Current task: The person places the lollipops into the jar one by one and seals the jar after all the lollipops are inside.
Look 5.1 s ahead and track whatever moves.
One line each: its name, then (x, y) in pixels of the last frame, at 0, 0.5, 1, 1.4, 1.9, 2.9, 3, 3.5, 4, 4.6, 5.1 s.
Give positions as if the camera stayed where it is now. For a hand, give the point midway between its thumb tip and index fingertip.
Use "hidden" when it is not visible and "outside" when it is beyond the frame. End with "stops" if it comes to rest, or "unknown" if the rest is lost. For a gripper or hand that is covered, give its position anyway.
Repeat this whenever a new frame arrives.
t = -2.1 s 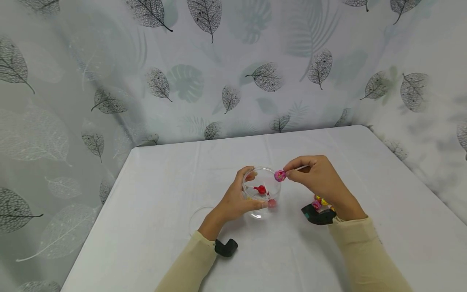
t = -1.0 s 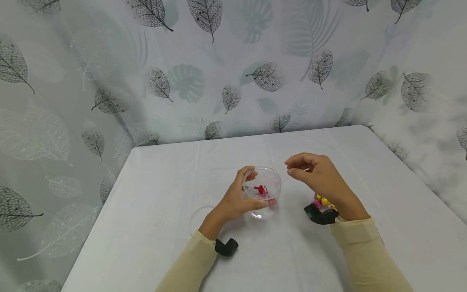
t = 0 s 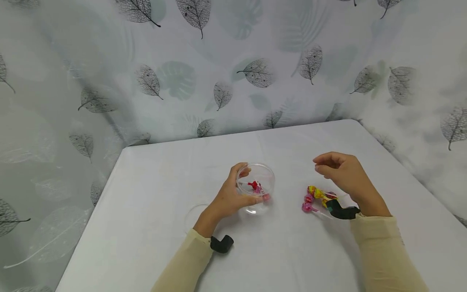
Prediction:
yellow lollipop: (318, 194) (318, 194) (318, 194) (317, 192) (320, 184) (317, 175) (316, 175) (314, 171) (308, 169) (294, 167) (273, 170)
right hand: (317, 165) (320, 186) (317, 195) (319, 195) (318, 188) (316, 176) (316, 175) (313, 171) (308, 169) (293, 167) (273, 171)

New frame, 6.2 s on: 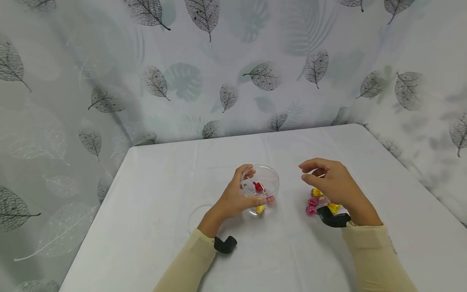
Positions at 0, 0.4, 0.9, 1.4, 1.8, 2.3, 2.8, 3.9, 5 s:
yellow lollipop: (317, 192) (317, 192) (317, 192) (317, 192) (315, 193) (315, 192) (315, 191) (313, 186) (307, 183)
right hand: (304, 173) (318, 177) (322, 190) (324, 195) (323, 196) (321, 194) (321, 192) (320, 184) (316, 180)

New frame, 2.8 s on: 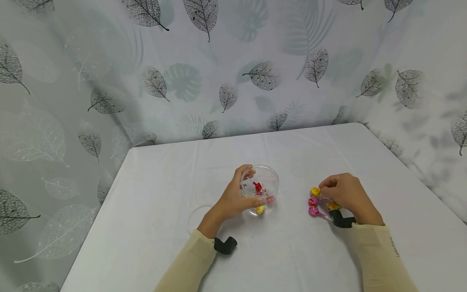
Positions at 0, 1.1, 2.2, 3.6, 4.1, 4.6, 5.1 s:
yellow lollipop: (315, 191) (313, 186) (307, 184) (276, 178) (251, 196) stops
right hand: (322, 192) (320, 184) (317, 180) (288, 174) (280, 173) (294, 174) (319, 175)

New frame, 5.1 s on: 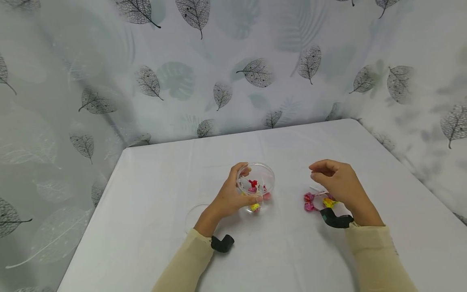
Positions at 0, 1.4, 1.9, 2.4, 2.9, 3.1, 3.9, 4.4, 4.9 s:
yellow lollipop: (329, 202) (329, 202) (326, 204) (326, 202) (325, 198) (325, 197) (324, 190) (321, 186) (314, 181)
right hand: (313, 172) (344, 200) (340, 200) (339, 198) (338, 193) (338, 191) (338, 186) (334, 181) (329, 175)

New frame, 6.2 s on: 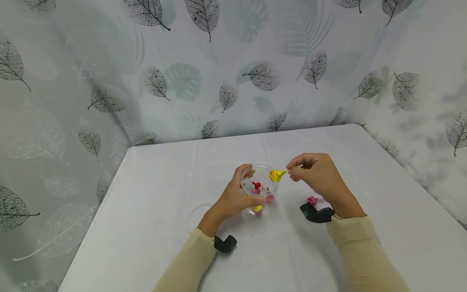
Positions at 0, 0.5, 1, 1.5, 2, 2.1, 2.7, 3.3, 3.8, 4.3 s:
yellow lollipop: (276, 175) (257, 195) stops
right hand: (292, 170) (290, 167) (312, 170) (331, 175) (331, 192) (330, 195) (329, 197) (327, 190) (327, 187) (329, 184)

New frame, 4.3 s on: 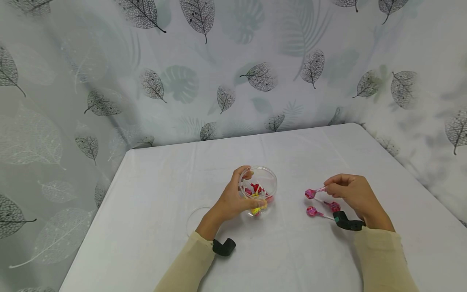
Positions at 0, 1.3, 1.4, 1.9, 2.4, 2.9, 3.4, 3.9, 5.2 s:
pink lollipop: (311, 194) (307, 188) (307, 187) (305, 185) (301, 182) (289, 177) (272, 179) hidden hidden
right hand: (328, 185) (326, 180) (326, 179) (324, 176) (320, 174) (309, 169) (292, 169) (279, 167) (324, 175)

